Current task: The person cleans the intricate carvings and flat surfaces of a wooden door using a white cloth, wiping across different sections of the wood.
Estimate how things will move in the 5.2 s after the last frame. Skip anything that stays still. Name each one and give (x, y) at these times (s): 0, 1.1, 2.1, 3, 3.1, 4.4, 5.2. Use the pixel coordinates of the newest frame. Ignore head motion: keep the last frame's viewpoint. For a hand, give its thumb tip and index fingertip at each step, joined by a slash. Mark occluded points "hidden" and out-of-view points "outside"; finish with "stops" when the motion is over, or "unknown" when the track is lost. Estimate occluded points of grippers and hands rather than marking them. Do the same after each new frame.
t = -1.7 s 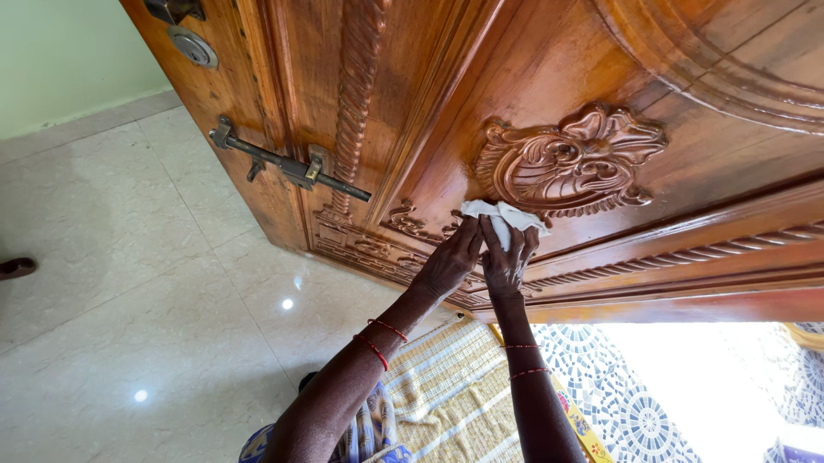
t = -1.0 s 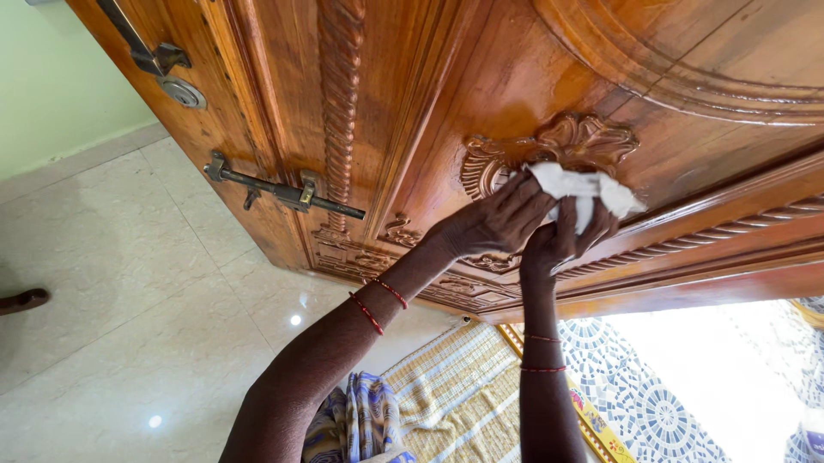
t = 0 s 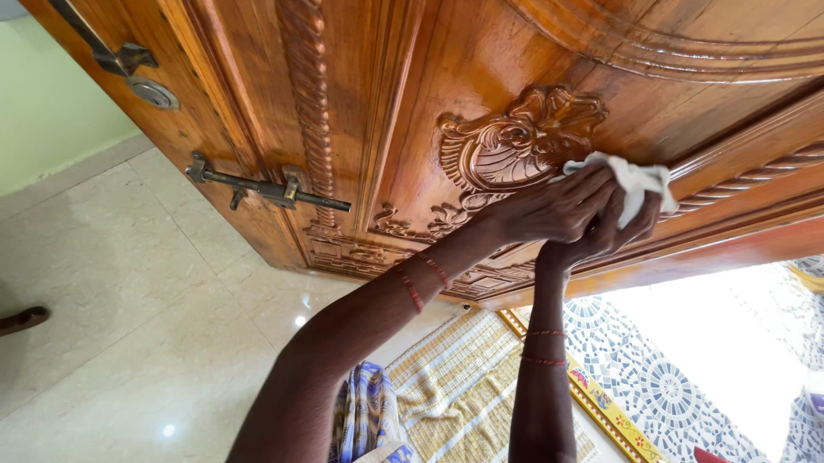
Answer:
white cloth: (628, 181) (501, 224) (462, 54) (500, 40) (523, 55) (647, 126) (623, 126)
left hand: (575, 207)/(603, 185) (466, 231)/(499, 226) (417, 92)/(423, 50) (458, 107)/(459, 72) (478, 116)/(479, 82) (601, 139)/(612, 118) (572, 151)/(584, 135)
right hand: (587, 192)/(616, 184) (455, 241)/(474, 229) (461, 117)/(447, 71) (488, 91)/(462, 55) (514, 105)/(492, 70) (629, 160)/(638, 134) (598, 168)/(621, 134)

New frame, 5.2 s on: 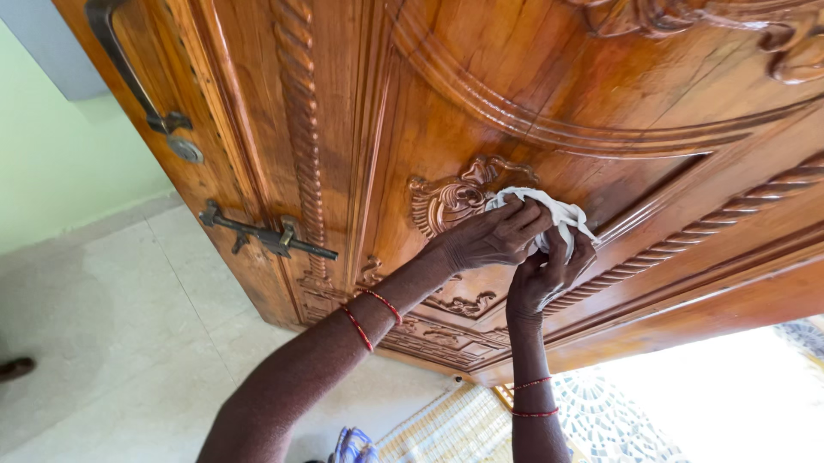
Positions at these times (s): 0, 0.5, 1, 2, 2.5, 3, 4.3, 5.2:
white cloth: (554, 213) (530, 183) (461, 194) (414, 213) (414, 196) (420, 254) (469, 251) (461, 290)
left hand: (517, 230)/(525, 218) (502, 194)/(507, 175) (435, 208)/(443, 187) (386, 224)/(391, 205) (380, 217)/(383, 192) (384, 271)/(389, 258) (427, 279)/(431, 255) (435, 305)/(435, 286)
right hand: (541, 244)/(552, 219) (527, 224)/(534, 183) (462, 234)/(462, 193) (416, 240)/(410, 213) (403, 209)/(406, 202) (413, 271)/(407, 258) (454, 269)/(459, 259) (445, 310)/(454, 291)

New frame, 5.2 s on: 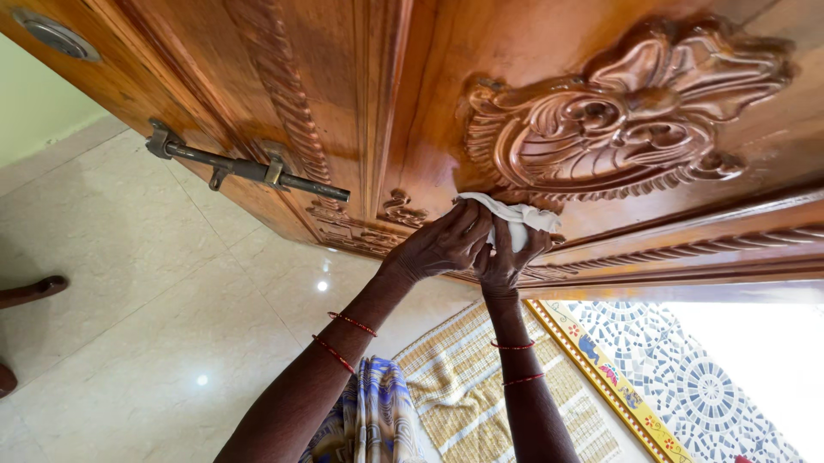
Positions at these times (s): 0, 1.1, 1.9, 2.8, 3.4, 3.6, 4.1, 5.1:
white cloth: (512, 217) (576, 223) (556, 223) (581, 235) (513, 225) (491, 222) (479, 228) (528, 235)
left hand: (478, 238)/(480, 214) (549, 243)/(552, 223) (530, 248)/(536, 229) (560, 255)/(566, 244) (482, 240)/(482, 230) (458, 221)/(462, 212) (449, 236)/(455, 216) (496, 249)/(495, 233)
right hand: (486, 241)/(499, 217) (575, 245)/(574, 222) (538, 250)/(553, 242) (563, 245)/(581, 245) (495, 241)/(510, 229) (486, 248)/(491, 223) (472, 248)/(472, 227) (512, 242)/(517, 232)

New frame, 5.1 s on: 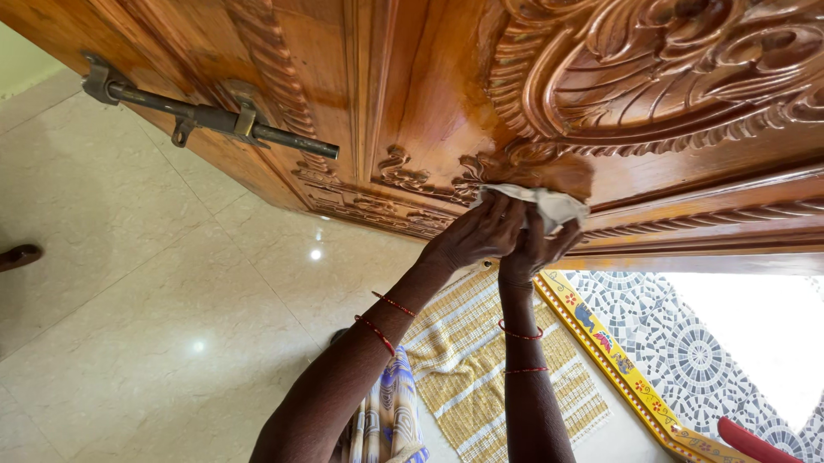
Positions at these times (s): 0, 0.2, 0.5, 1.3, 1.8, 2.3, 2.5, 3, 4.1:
white cloth: (543, 205) (531, 210) (616, 201) (570, 202) (547, 198) (523, 189) (528, 154) (483, 183) (455, 100)
left hand: (509, 219)/(509, 201) (498, 219)/(500, 207) (582, 215)/(585, 203) (569, 230)/(579, 217) (521, 221)/(524, 209) (501, 218)/(501, 198) (503, 182)/(514, 150) (442, 199)/(447, 180) (407, 139)/(413, 98)
right hand: (525, 211)/(531, 201) (524, 234)/(519, 214) (593, 213)/(606, 210) (574, 228)/(577, 223) (520, 208)/(544, 198) (507, 211)/(536, 196) (510, 190)/(536, 172) (478, 210)/(476, 189) (462, 149)/(450, 105)

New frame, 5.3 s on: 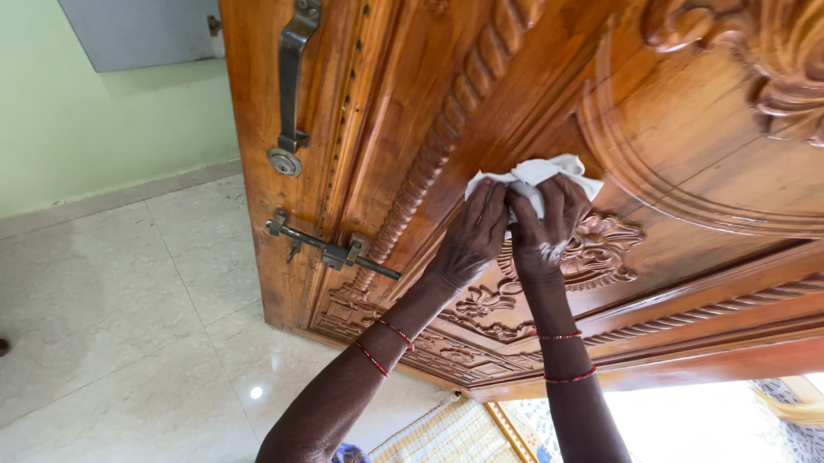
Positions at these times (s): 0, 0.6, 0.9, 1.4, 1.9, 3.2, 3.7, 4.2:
white cloth: (534, 179) (605, 224) (643, 240) (627, 258) (703, 261) (608, 264) (557, 257) (593, 234)
left hand: (499, 221)/(500, 201) (564, 233)/(573, 219) (603, 254)/(617, 235) (589, 274)/(611, 252) (649, 275)/(662, 254) (579, 277)/(595, 260) (528, 271)/(549, 252) (562, 247)/(573, 222)
right hand: (512, 202)/(513, 194) (596, 240)/(593, 226) (631, 256)/(638, 238) (610, 284)/(618, 261) (673, 262)/(688, 253) (582, 286)/(609, 275) (531, 277)/(551, 264) (578, 253)/(596, 237)

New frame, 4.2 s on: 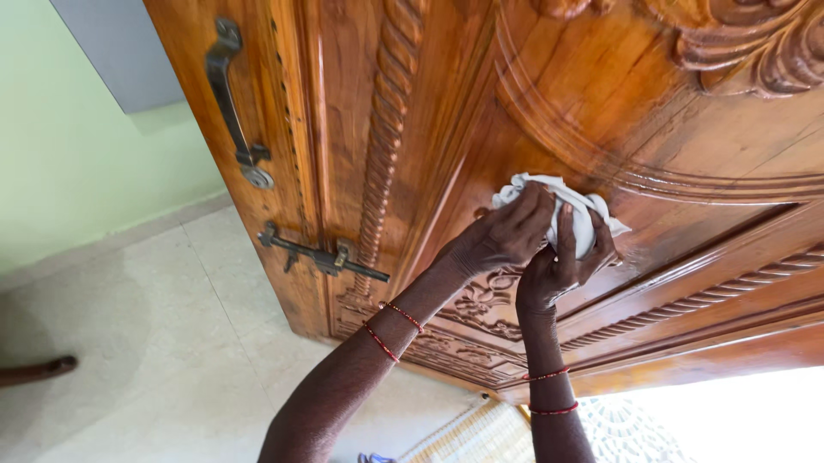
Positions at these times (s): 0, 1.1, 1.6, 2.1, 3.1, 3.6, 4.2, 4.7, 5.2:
white cloth: (566, 207) (567, 156) (673, 216) (660, 254) (601, 283) (596, 291) (554, 288) (518, 283) (526, 242)
left hand: (537, 224)/(544, 197) (520, 160)/(532, 137) (631, 230)/(641, 204) (626, 269)/(637, 243) (571, 297)/(575, 280) (574, 313)/(571, 295) (531, 293)/(531, 284) (503, 301)/(503, 287) (509, 254)/(511, 234)
right hand: (554, 229)/(565, 210) (558, 173)/(552, 148) (632, 227)/(664, 216) (612, 266)/(655, 253) (567, 298)/(594, 288) (586, 305)/(596, 298) (548, 305)/(556, 290) (496, 311)/(513, 298) (502, 253)/(523, 251)

